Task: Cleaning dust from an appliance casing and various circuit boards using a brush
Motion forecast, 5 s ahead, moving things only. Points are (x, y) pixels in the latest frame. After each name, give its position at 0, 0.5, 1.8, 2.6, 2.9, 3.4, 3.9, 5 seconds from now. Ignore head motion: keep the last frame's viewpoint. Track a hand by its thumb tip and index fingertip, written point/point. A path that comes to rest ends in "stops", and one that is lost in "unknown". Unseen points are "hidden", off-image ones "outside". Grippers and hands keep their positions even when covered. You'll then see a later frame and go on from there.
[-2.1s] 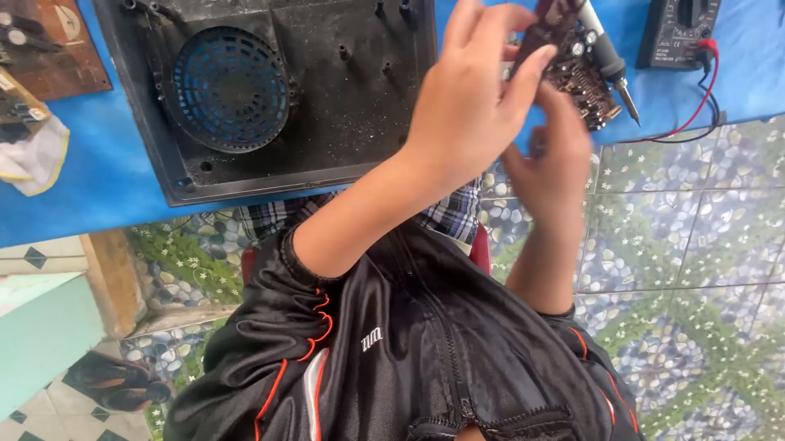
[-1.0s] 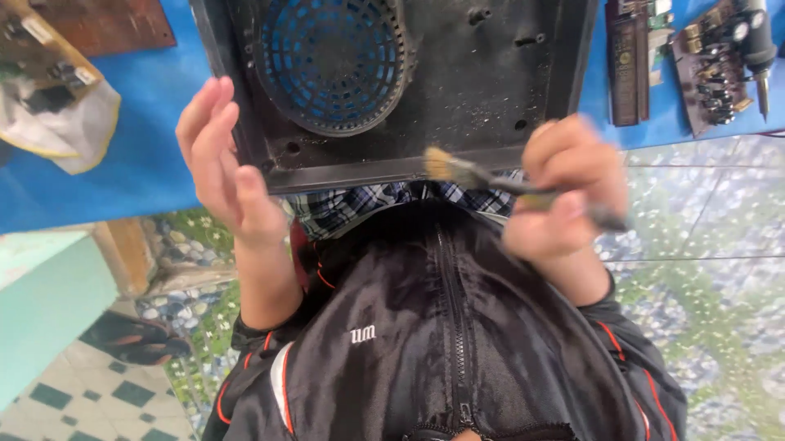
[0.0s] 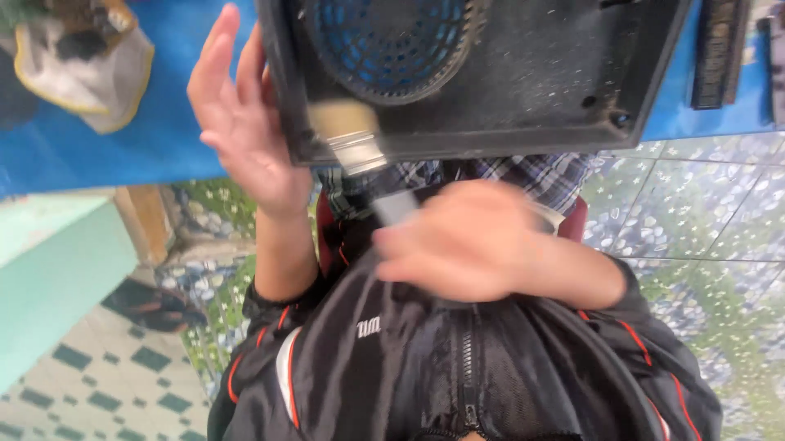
black plastic appliance casing: (472, 43) (476, 39) outside outside outside outside outside outside
small paintbrush: (383, 190) (449, 179) outside outside outside (611, 51) outside (507, 49)
left hand: (204, 139)/(223, 43) (265, 78)/(245, 10) outside outside outside (261, 17)/outside (278, 41)/outside (236, 60)/outside
right hand: (384, 273)/(384, 246) (454, 224)/(446, 190) outside outside outside (627, 164)/(609, 117) outside/(781, 76) (529, 154)/(500, 153)

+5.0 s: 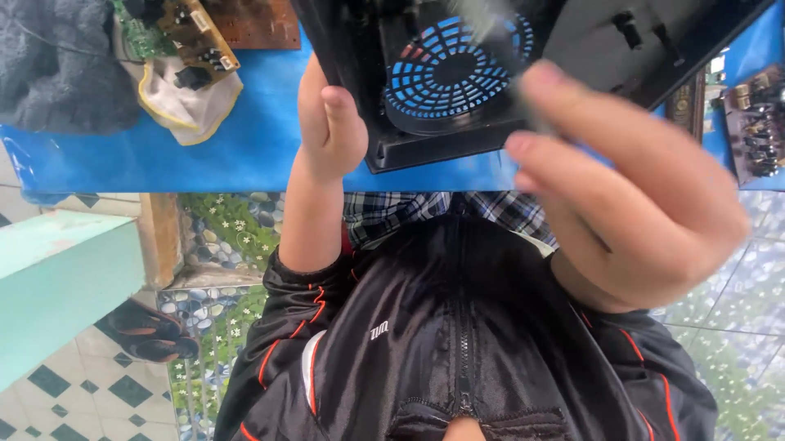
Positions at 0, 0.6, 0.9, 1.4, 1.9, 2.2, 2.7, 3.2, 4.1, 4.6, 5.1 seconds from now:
black plastic appliance casing: (540, 25) (535, 30) (511, 36) (512, 36) (520, 48) (512, 55) (504, 53) (498, 40) outside outside outside
small paintbrush: (521, 86) (472, 117) (402, 156) (403, 151) (450, 106) (582, 121) (547, 89) outside outside outside (660, 39)
left hand: (332, 91)/(378, 33) (330, 91)/(380, 41) (322, 94)/(374, 51) (305, 93)/(380, 26) (314, 80)/outside (314, 88)/(382, 26) (325, 99)/(375, 35) (327, 94)/(370, 24) (330, 94)/(332, 13) (348, 99)/(339, 17) (355, 92)/(381, 33)
right hand: (535, 148)/(516, 149) (503, 177)/(491, 148) (425, 238)/(422, 204) (432, 230)/(421, 195) (459, 175)/(447, 154) (596, 181)/(595, 147) (578, 124)/(552, 113) outside outside outside (688, 130)/(660, 137)

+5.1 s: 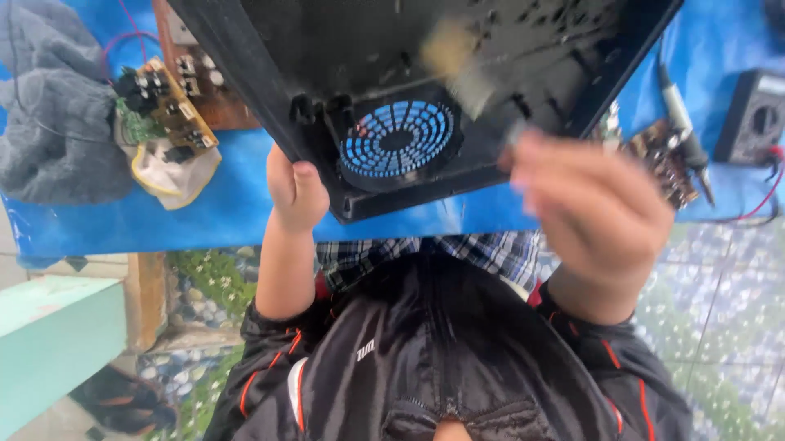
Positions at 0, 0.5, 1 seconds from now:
black plastic appliance casing: (411, 49) (428, 32) (448, 63)
small paintbrush: (503, 123) (498, 49) (510, 77)
left hand: (303, 164)/(324, 119) (302, 138)/(326, 94) (297, 98)/(301, 132)
right hand: (535, 183)/(518, 188) (494, 118)/(477, 100) (522, 145)/(508, 130)

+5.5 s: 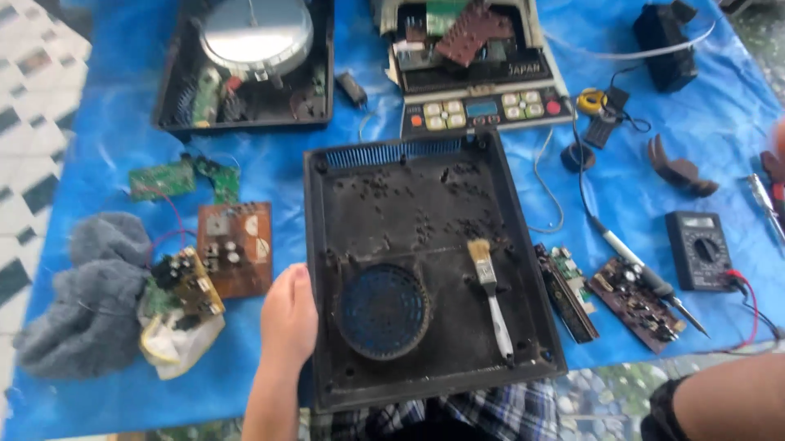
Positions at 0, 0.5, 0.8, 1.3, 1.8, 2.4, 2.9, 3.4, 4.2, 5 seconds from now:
black plastic appliance casing: (423, 263) (421, 263) (417, 262) (410, 259) (409, 253) (405, 223) (402, 228) (386, 222) (305, 223) (282, 224)
small paintbrush: (492, 298) (492, 298) (492, 298) (492, 298) (502, 301) (534, 336) (402, 419) (422, 384) (486, 330) (541, 230)
left hand: (297, 268)/(313, 295) (298, 275)/(314, 272) (297, 274)/(309, 271) (298, 274)/(299, 308) (308, 278)/(321, 266) (284, 278)/(293, 257) (278, 281)/(278, 248) (289, 324)/(277, 287) (220, 425)/(171, 412) (247, 403)/(201, 395)

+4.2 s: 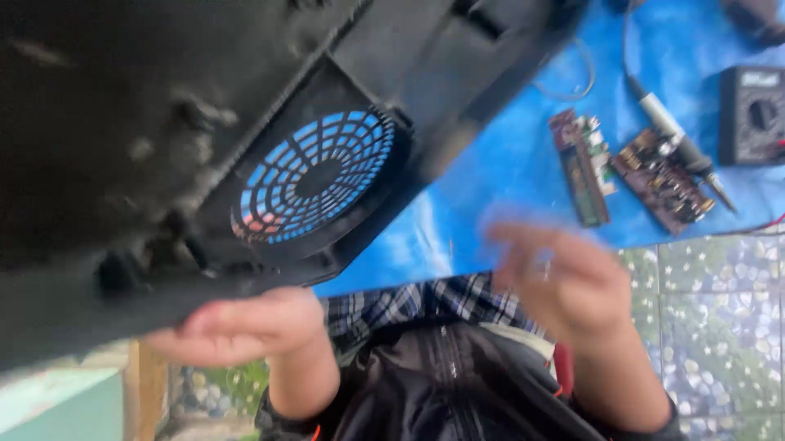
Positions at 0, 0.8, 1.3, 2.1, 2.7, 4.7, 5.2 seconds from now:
black plastic appliance casing: (258, 86) (220, 83) (313, 148) (199, 182) (206, 187) hidden hidden
small paintbrush: (497, 214) (575, 82) (608, 94) (567, 204) (554, 194) (526, 264) (519, 275)
left hand: (190, 329)/(129, 319) (216, 305)/(152, 301) (210, 266)/(157, 268) (181, 330)/(137, 343) (180, 336)/(145, 347) unknown
right hand: (517, 283)/(509, 284) (601, 108)/(583, 140) (615, 93)/(591, 117) (564, 213)/(556, 221) (554, 221)/(543, 235) (534, 314)/(527, 315) (521, 325)/(512, 308)

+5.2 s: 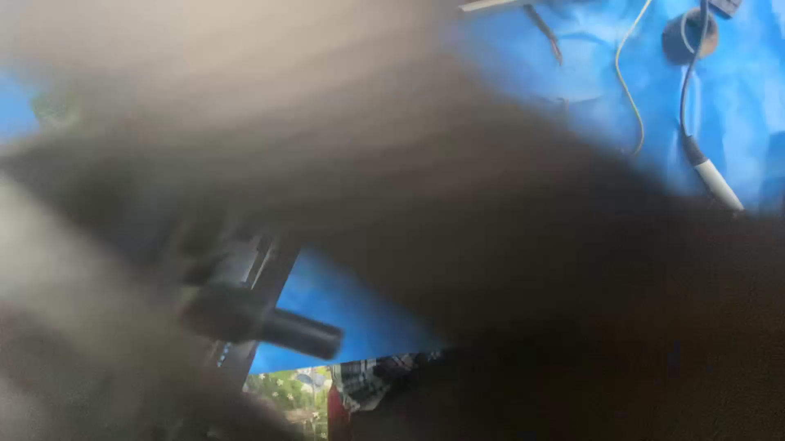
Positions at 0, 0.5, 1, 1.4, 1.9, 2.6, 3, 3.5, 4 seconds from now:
black plastic appliance casing: hidden (126, 232) (112, 266) (127, 262) (137, 260) (120, 264) (125, 273) (132, 283) (130, 301)
small paintbrush: (554, 386) (546, 399) (505, 288) (484, 321) (491, 397) (386, 373) (437, 374) outside hidden
right hand: (544, 405)/(535, 386) (573, 436)/(552, 434) (523, 354)/(519, 357) (508, 367)/(506, 377) outside (409, 437)/(425, 438) outside/(479, 437) outside (476, 366)/(465, 375)

